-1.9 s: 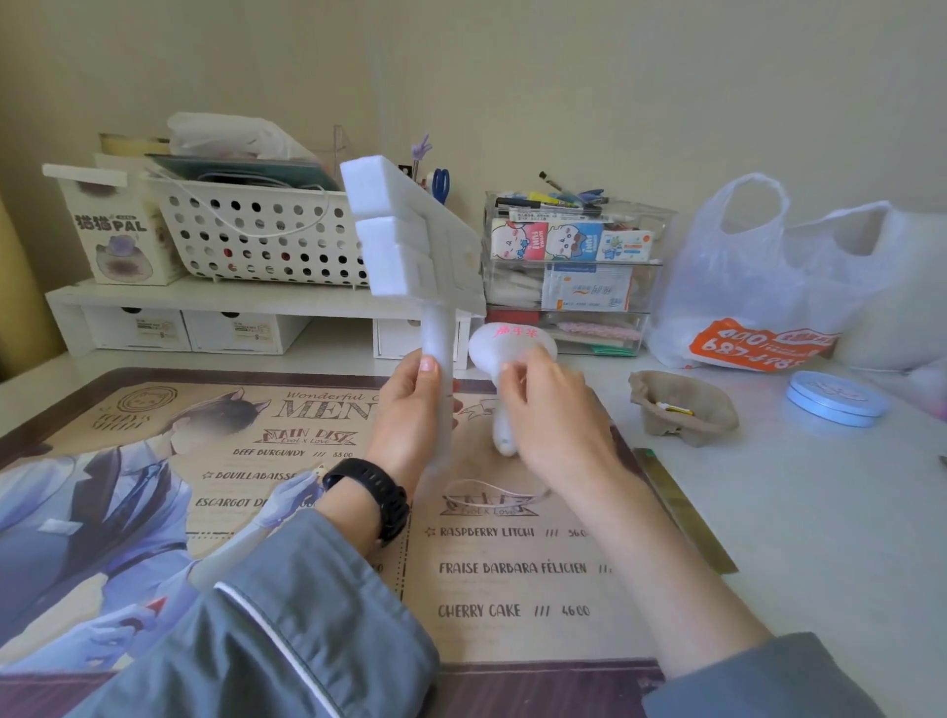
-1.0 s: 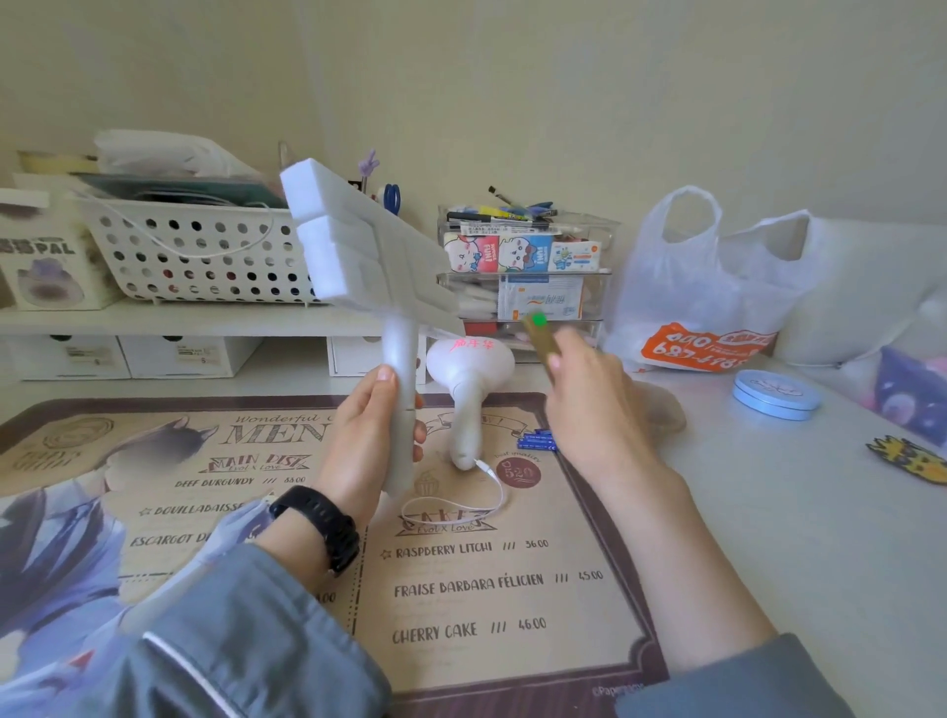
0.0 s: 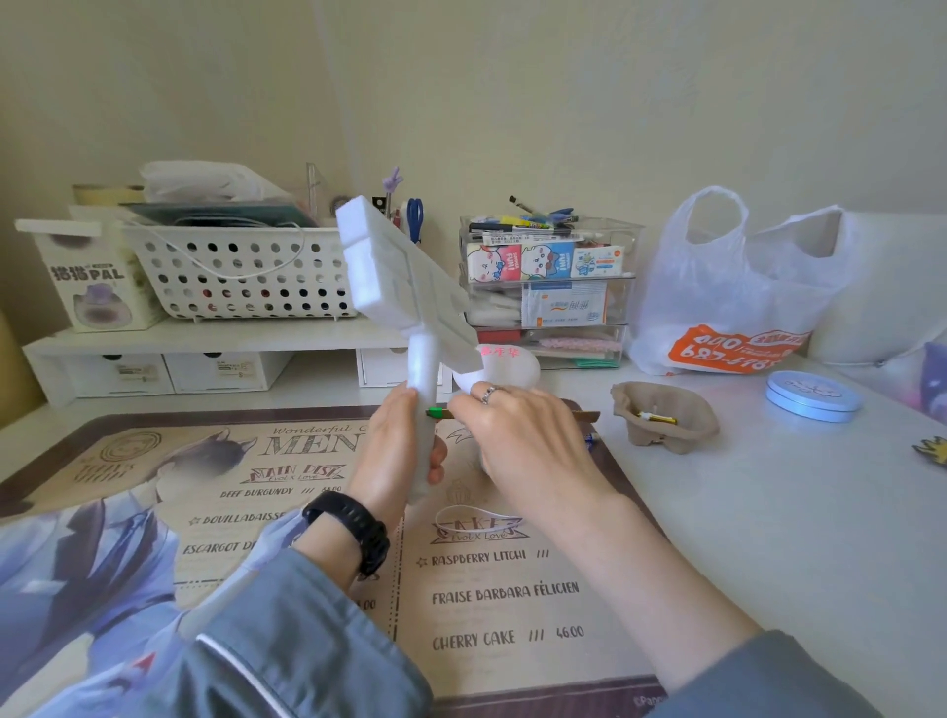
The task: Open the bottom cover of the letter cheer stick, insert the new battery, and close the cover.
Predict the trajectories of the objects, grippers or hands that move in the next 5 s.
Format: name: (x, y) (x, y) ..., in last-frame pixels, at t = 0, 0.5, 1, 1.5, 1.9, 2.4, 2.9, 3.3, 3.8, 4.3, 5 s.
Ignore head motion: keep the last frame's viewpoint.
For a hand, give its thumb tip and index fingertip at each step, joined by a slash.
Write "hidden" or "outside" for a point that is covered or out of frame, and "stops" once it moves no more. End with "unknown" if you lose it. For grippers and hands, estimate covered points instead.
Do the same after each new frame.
white letter cheer stick: (417, 311) (431, 314) (493, 337) (500, 335) (495, 336) (482, 334) (495, 343) (490, 346) (464, 338) (446, 333) (403, 333)
brass ruler with green tip: (511, 415) (517, 431) (540, 439) (532, 442) (527, 437) (531, 445) (525, 446) (602, 439) hidden hidden (667, 544)
white battery cover: (425, 449) (435, 450) (445, 451) (455, 452) (452, 453) (443, 452) (451, 460) (444, 455) (450, 449) (481, 395) hidden
left hand: (413, 393)/(434, 409) (420, 381)/(430, 430) (475, 410)/(464, 445) (466, 415)/(473, 447) (467, 413)/(473, 438) (457, 409)/(465, 434) (473, 421)/(478, 446) (467, 417)/(490, 429) (468, 409)/(480, 420) (427, 373)/(471, 409) (412, 385)/(458, 390)
right hand: (518, 458)/(484, 439) (499, 463)/(480, 447) (492, 432)/(492, 439) (492, 437)/(503, 451) (489, 426)/(490, 460) (483, 426)/(500, 446) (486, 438)/(481, 463) (569, 386)/(554, 406) (573, 419)/(579, 409) (491, 389)/(486, 396) (449, 415)/(430, 407)

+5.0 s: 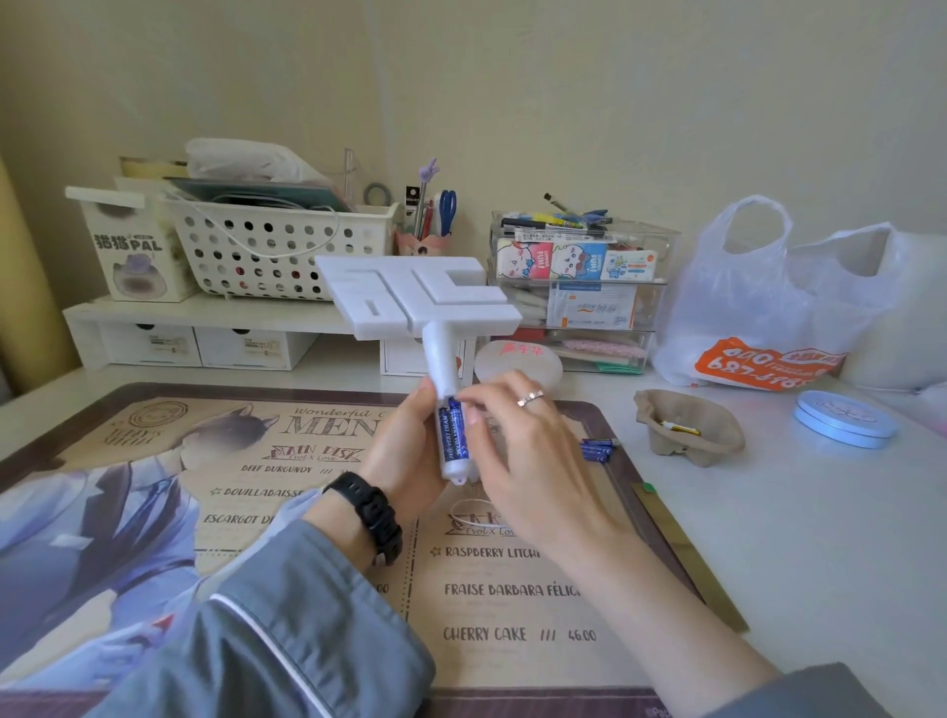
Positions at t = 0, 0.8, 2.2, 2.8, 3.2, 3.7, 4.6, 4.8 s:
white letter cheer stick: (432, 323) (441, 322) (428, 328) (414, 327) (414, 327) (433, 315) (453, 321) (455, 321)
old blue battery: (457, 431) (479, 442) (470, 443) (467, 439) (467, 437) (504, 435) hidden hidden
old blue battery: (445, 434) hidden hidden hidden hidden (472, 416) (487, 441) (487, 443)
left hand: (437, 375)/(483, 384) (460, 390)/(484, 382) (448, 388)/(467, 387) (439, 387)/(463, 389) (436, 390)/(457, 389) (453, 378)/(483, 374) (462, 387)/(494, 383) (462, 387)/(493, 372)
right hand: (474, 407)/(455, 398) (458, 430)/(463, 425) (456, 433)/(457, 430) (452, 431)/(460, 420) (449, 438)/(451, 429) (471, 423)/(485, 423) (473, 437)/(485, 453) (473, 442)/(484, 449)

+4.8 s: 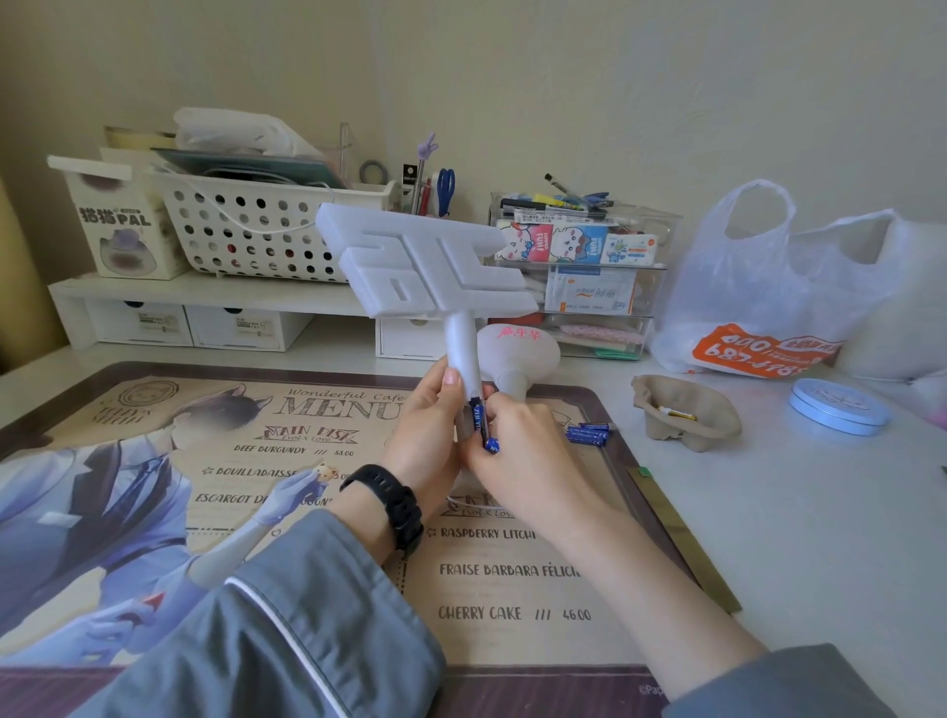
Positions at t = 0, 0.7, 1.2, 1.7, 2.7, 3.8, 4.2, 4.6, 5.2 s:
white letter cheer stick: (453, 301) (431, 288) (463, 232) (488, 248) (404, 278) (424, 300) (439, 305) (453, 302) (449, 306)
old blue battery: (484, 425) (529, 398) hidden hidden hidden hidden hidden hidden hidden
old blue battery: hidden (473, 414) hidden hidden (678, 391) (678, 402) stops
new blue battery: (595, 426) (595, 426) (595, 426) (595, 426) (595, 426) (610, 394) (544, 386) (516, 388) (519, 381)
left hand: (460, 368)/(491, 354) (448, 349)/(479, 357) (451, 319)/(462, 296) (455, 322)/(456, 287) (412, 329)/(443, 355) (423, 344)/(451, 367) (438, 352)/(475, 378) (450, 360)/(485, 377) (493, 364)/(496, 389)
right hand: (470, 424)/(481, 431) (514, 392)/(501, 393) (450, 369)/(436, 368) (459, 374)/(455, 381) (680, 402)/(671, 403) (605, 363)/(595, 372) (539, 383)/(524, 376) (514, 411)/(502, 388) (515, 393)/(513, 379)

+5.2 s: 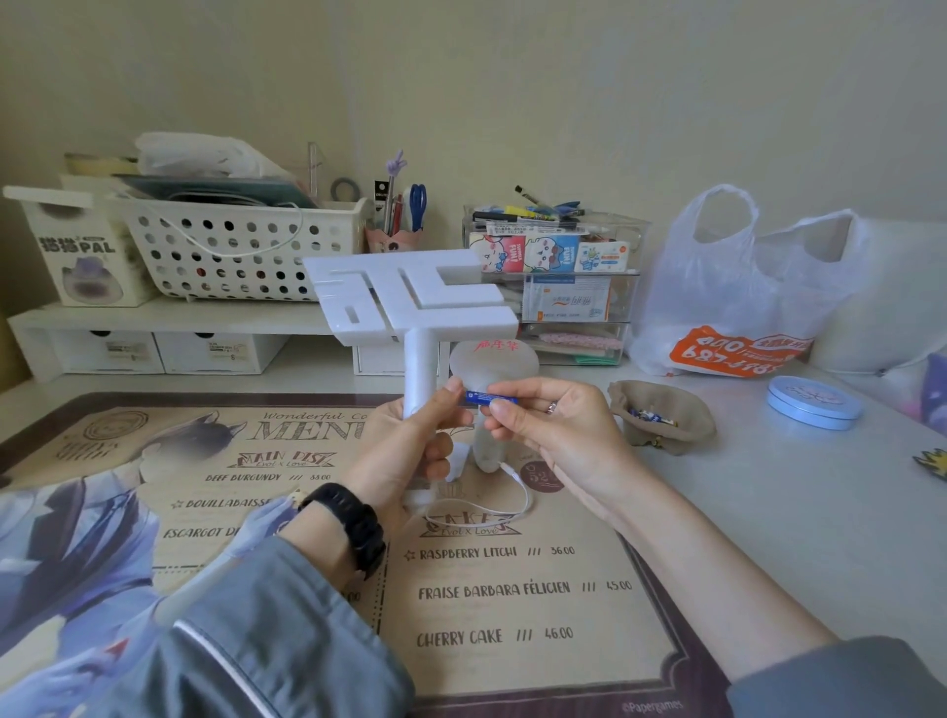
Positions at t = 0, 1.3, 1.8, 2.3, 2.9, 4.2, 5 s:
white letter cheer stick: (417, 324) (421, 324) (404, 332) (378, 351) (373, 350) (367, 381) (359, 416)
new blue battery: (488, 398) (492, 401) (497, 389) (473, 414) (463, 419) (460, 419) (460, 395)
left hand: (465, 380)/(469, 405) (473, 394)/(464, 425) (404, 373)/(449, 384) (406, 380)/(449, 393) (399, 379)/(440, 386) (417, 392)/(464, 399) (436, 393)/(468, 396)
right hand: (488, 409)/(486, 394) (485, 417)/(484, 388) (499, 397)/(497, 386) (481, 423)/(470, 403) (478, 429)/(476, 426) (470, 411)/(458, 420) (495, 411)/(464, 396)

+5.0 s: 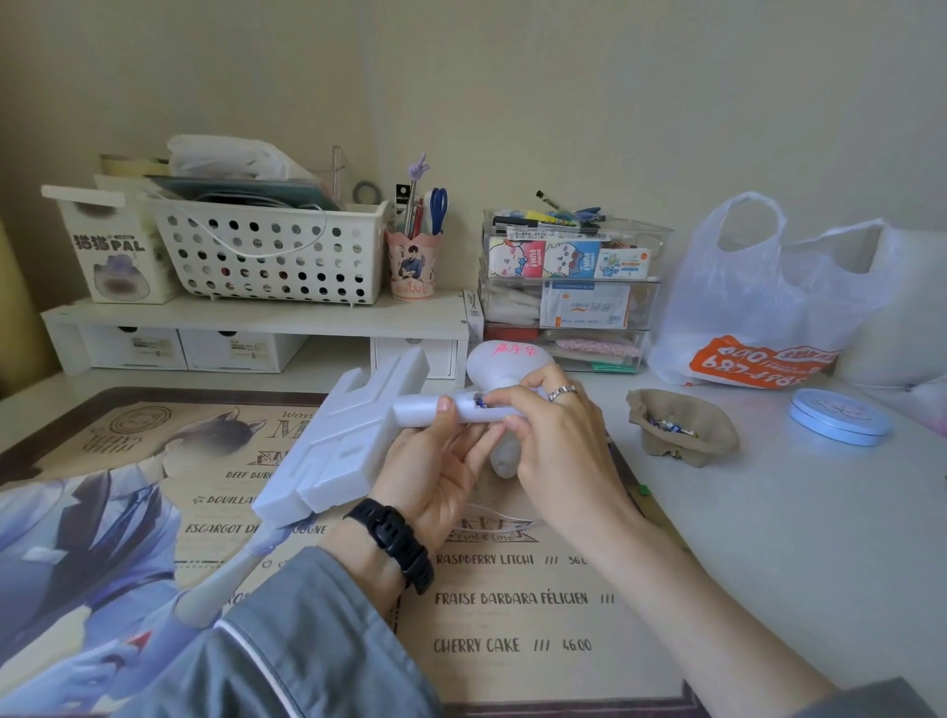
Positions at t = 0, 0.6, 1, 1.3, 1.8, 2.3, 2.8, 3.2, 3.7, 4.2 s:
new blue battery: hidden (586, 451) (589, 446) (588, 448) (574, 393) (562, 384) (561, 385) (566, 385) (579, 388) (512, 409)
left hand: (456, 397)/(488, 400) (443, 388)/(467, 392) (444, 389)/(470, 392) (445, 390)/(469, 394) (447, 393)/(471, 392) (448, 397)/(459, 389) (447, 399)/(458, 392) (444, 399)/(455, 391) (447, 399)/(457, 396) (461, 407)/(470, 403)
right hand: (514, 417)/(483, 401) (598, 437)/(589, 435) (584, 450)/(599, 433) (585, 447)/(598, 435) (574, 390)/(566, 365) (566, 378)/(554, 367) (559, 391)/(550, 365) (560, 384)/(536, 340) (583, 365)/(568, 364) (506, 414)/(509, 402)

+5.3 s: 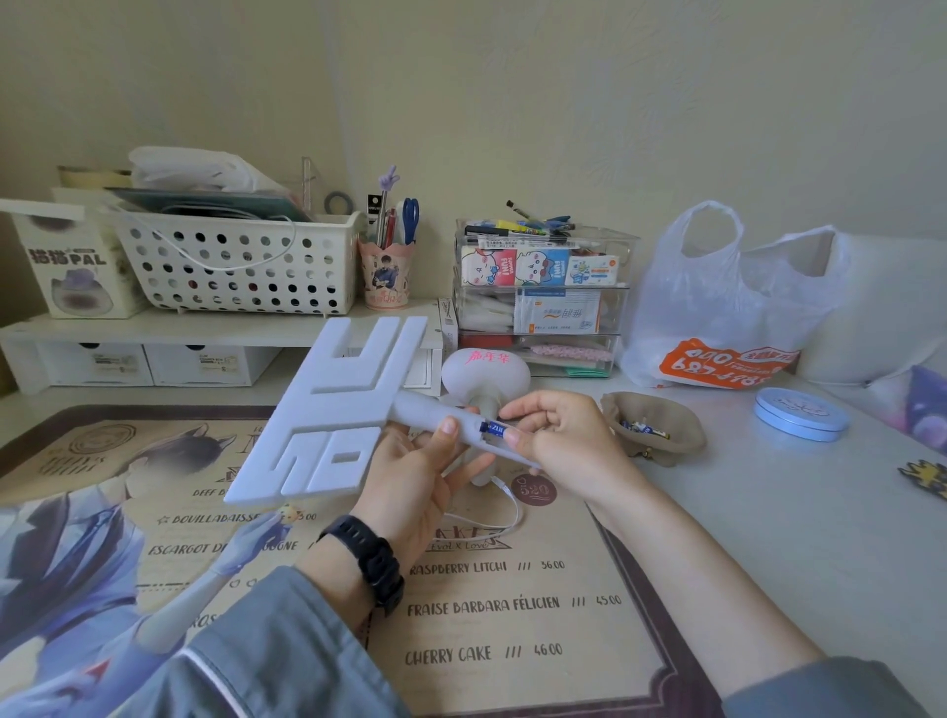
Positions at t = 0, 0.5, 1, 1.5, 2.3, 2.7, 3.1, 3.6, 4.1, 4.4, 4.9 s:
white letter cheer stick: (376, 406) (384, 400) (378, 403) (352, 408) (342, 407) (342, 407) (342, 405) (342, 406) (342, 407) (343, 405) (340, 396)
new blue battery: (496, 429) (502, 438) (494, 437) (484, 423) (474, 416) (474, 416) (474, 416) (475, 418) (475, 417) (475, 415) (480, 397)
new blue battery: hidden hidden hidden (557, 440) (527, 391) (522, 396) (507, 389) (517, 394) (517, 394) (512, 392) (509, 381)
left hand: (457, 419)/(467, 414) (457, 420)/(468, 419) (454, 419)/(472, 422) (425, 407)/(442, 411) (416, 403)/(434, 407) (415, 403)/(434, 404) (419, 404)/(435, 402) (420, 403)/(438, 402) (420, 405)/(438, 404) (418, 403)/(433, 402) (421, 392)/(447, 378)
right hand: (502, 433)/(497, 418) (513, 444)/(490, 427) (484, 427)/(482, 426) (566, 449)/(547, 441) (525, 393)/(513, 388) (513, 410)/(514, 395) (506, 400)/(509, 393) (506, 410)/(509, 391) (504, 412)/(506, 390) (506, 407)/(503, 386) (521, 386)/(522, 361)

